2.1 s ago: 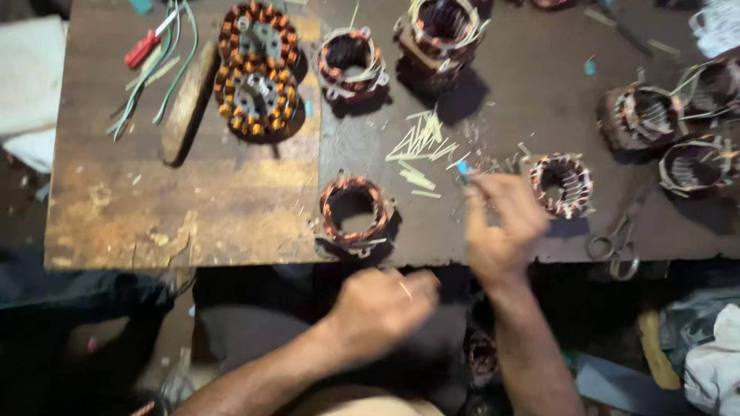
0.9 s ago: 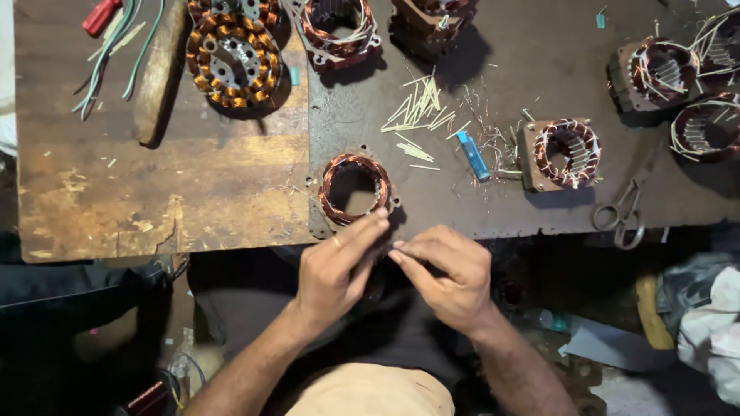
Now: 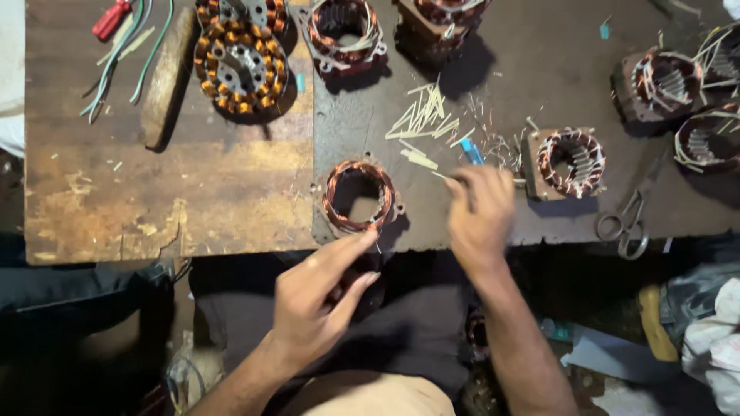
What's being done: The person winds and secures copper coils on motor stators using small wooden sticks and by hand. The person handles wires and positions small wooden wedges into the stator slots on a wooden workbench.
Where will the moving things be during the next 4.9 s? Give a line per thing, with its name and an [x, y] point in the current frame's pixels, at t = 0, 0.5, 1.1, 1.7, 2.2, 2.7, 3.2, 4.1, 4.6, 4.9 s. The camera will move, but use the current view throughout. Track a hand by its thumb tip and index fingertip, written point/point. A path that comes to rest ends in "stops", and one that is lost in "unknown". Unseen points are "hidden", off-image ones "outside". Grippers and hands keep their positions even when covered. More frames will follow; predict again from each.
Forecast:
thin cream stick-like sleeve: [442, 177] [488, 290] [475, 290] [394, 257] [380, 243] [362, 241] hidden hidden hidden hidden
left hand: [375, 276]/[370, 245] [433, 273]/[439, 254] [431, 276]/[436, 257] [412, 286]/[413, 258] [333, 268]/[314, 230] [370, 260]/[372, 246] [385, 236]/[402, 215] [389, 235]/[404, 218] [386, 230]/[395, 217] [384, 234]/[396, 217]
right hand: [450, 182]/[453, 174] [477, 286]/[495, 277] [465, 289]/[485, 279] [405, 262]/[414, 248] [416, 212]/[413, 195] [428, 187]/[424, 188] [426, 282]/[429, 273] [421, 245]/[425, 238] [475, 223]/[490, 219] [416, 225]/[420, 214]

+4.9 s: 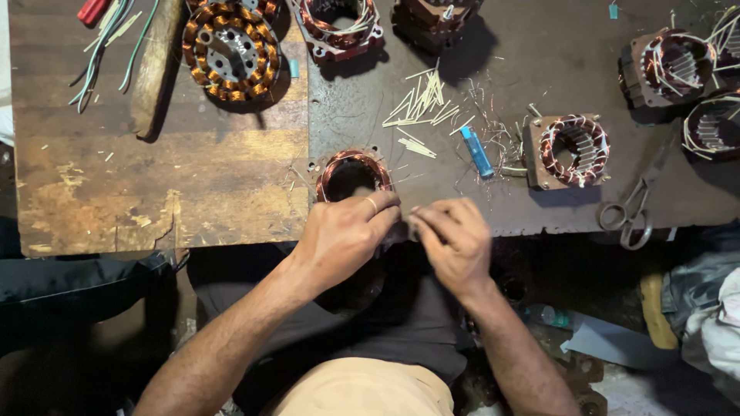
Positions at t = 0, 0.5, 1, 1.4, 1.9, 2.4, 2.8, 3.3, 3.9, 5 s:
right hand: [414, 217]/[417, 207] [410, 221]/[418, 219] [406, 233]/[417, 231] [417, 212]/[424, 203] [410, 219]/[423, 217] [408, 227]/[416, 224] [418, 216]/[427, 212] [421, 213]/[427, 205] [430, 233]/[434, 222] [408, 228]/[417, 225]

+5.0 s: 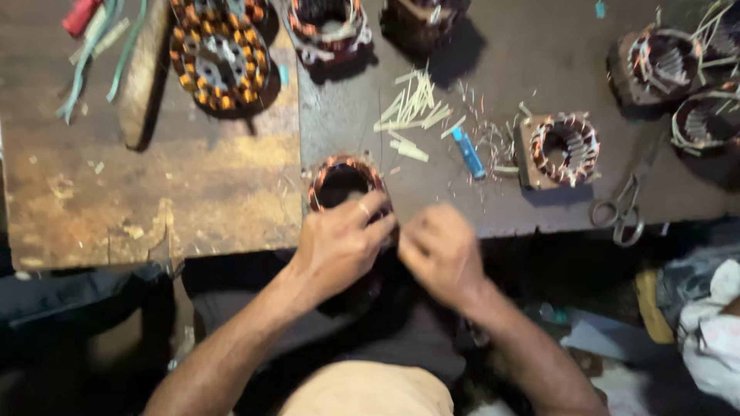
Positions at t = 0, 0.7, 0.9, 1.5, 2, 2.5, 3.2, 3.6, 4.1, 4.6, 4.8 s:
thin cream stick-like sleeve: hidden hidden hidden hidden hidden hidden hidden [437, 131] [476, 264] [448, 262] [455, 255]
left hand: [381, 233]/[390, 216] [381, 232]/[390, 216] [390, 228]/[390, 210] [332, 192]/[329, 184] [353, 296]/[292, 241] [363, 250]/[368, 231] [377, 287]/[380, 274] [386, 243]/[384, 231] [420, 257]/[423, 243] [417, 258]/[420, 242] [397, 249]/[394, 222]
right hand: [402, 228]/[411, 224] [412, 220]/[417, 215] [477, 164]/[490, 171] [409, 200]/[406, 186] [395, 185]/[386, 174] [388, 247]/[386, 232] [403, 137]/[407, 134] [443, 142]/[452, 132] [465, 263]/[481, 251] [438, 263]/[451, 251] [448, 255]/[458, 245]

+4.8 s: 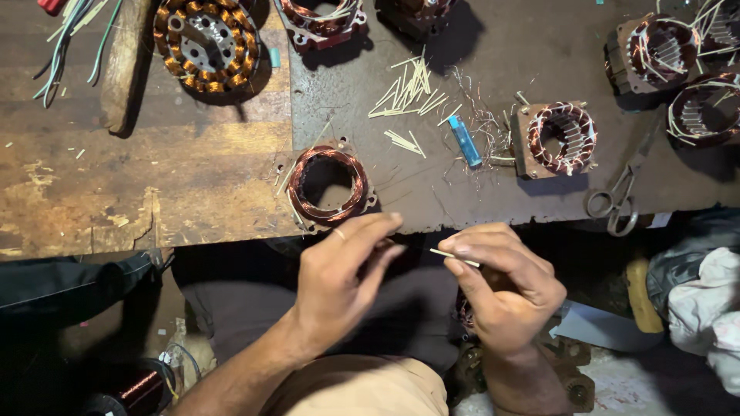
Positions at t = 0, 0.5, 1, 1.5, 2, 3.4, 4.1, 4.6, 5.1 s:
copper-wound motor stator: [327, 184] [327, 184] [324, 203] [323, 193] [323, 193] [321, 188] stops
thin cream stick-like sleeve: [454, 258] [382, 237] [342, 255] [324, 241] hidden hidden hidden hidden hidden
left hand: [394, 251]/[392, 223] [409, 282]/[420, 262] [318, 286]/[287, 242] [329, 259]/[325, 248] [357, 248]/[367, 231] [360, 231]/[376, 202] [357, 225]/[368, 210] [359, 233]/[368, 211] [361, 225]/[370, 204]
right hand: [447, 258]/[458, 248] [383, 247]/[390, 231] [375, 239]/[371, 222] [377, 232]/[381, 224] [478, 265]/[492, 247] [388, 235]/[392, 226] [400, 228]/[403, 215] [383, 227]/[392, 220] [383, 218]/[395, 211]

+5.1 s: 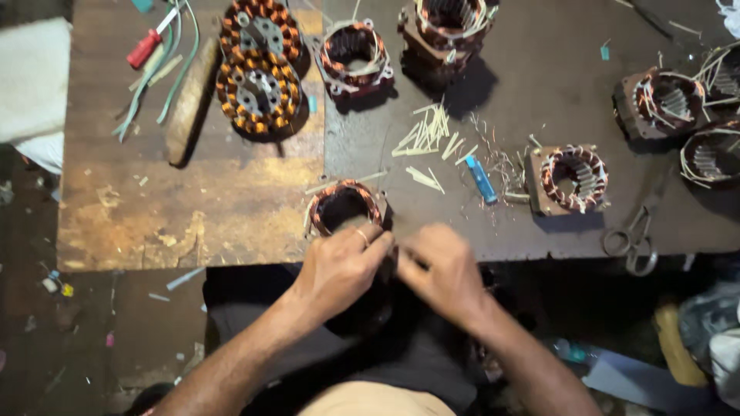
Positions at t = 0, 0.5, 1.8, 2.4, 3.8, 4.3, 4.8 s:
right hand: [398, 246]/[409, 240] [395, 249]/[407, 246] [402, 262]/[410, 259] [401, 250]/[416, 250] [399, 265]/[406, 257] [408, 254]/[418, 249] [469, 207]/[478, 182]

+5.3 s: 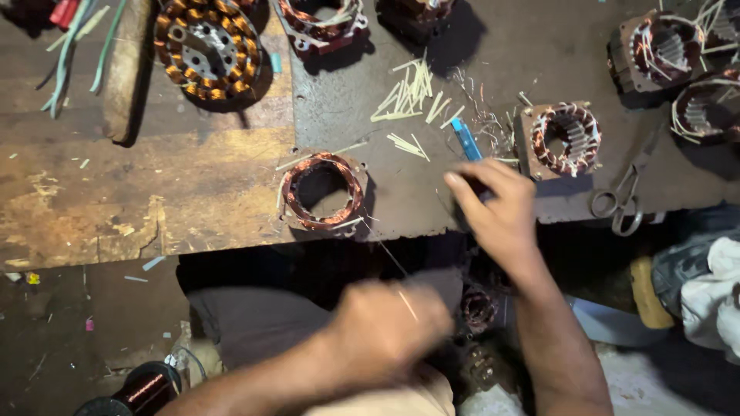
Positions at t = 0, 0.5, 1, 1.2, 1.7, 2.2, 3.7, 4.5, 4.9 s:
thin cream stick-like sleeve: hidden hidden [508, 249] [525, 305] [519, 296] [526, 314] [514, 302] [398, 245] [375, 236]
left hand: [431, 339]/[437, 322] [379, 264]/[401, 244] [439, 272]/[440, 259] [443, 280]/[445, 267] [435, 281]/[440, 269] [473, 305]/[475, 291] [463, 298]/[463, 264] [451, 339]/[470, 318] [443, 361]/[458, 340]
right hand: [453, 179]/[455, 174] [426, 144]/[433, 135] [510, 250]/[526, 251] [523, 302]/[545, 303] [515, 293]/[540, 291] [526, 314]/[543, 309] [514, 298]/[539, 297] [398, 257]/[408, 244] [400, 268]/[393, 264]

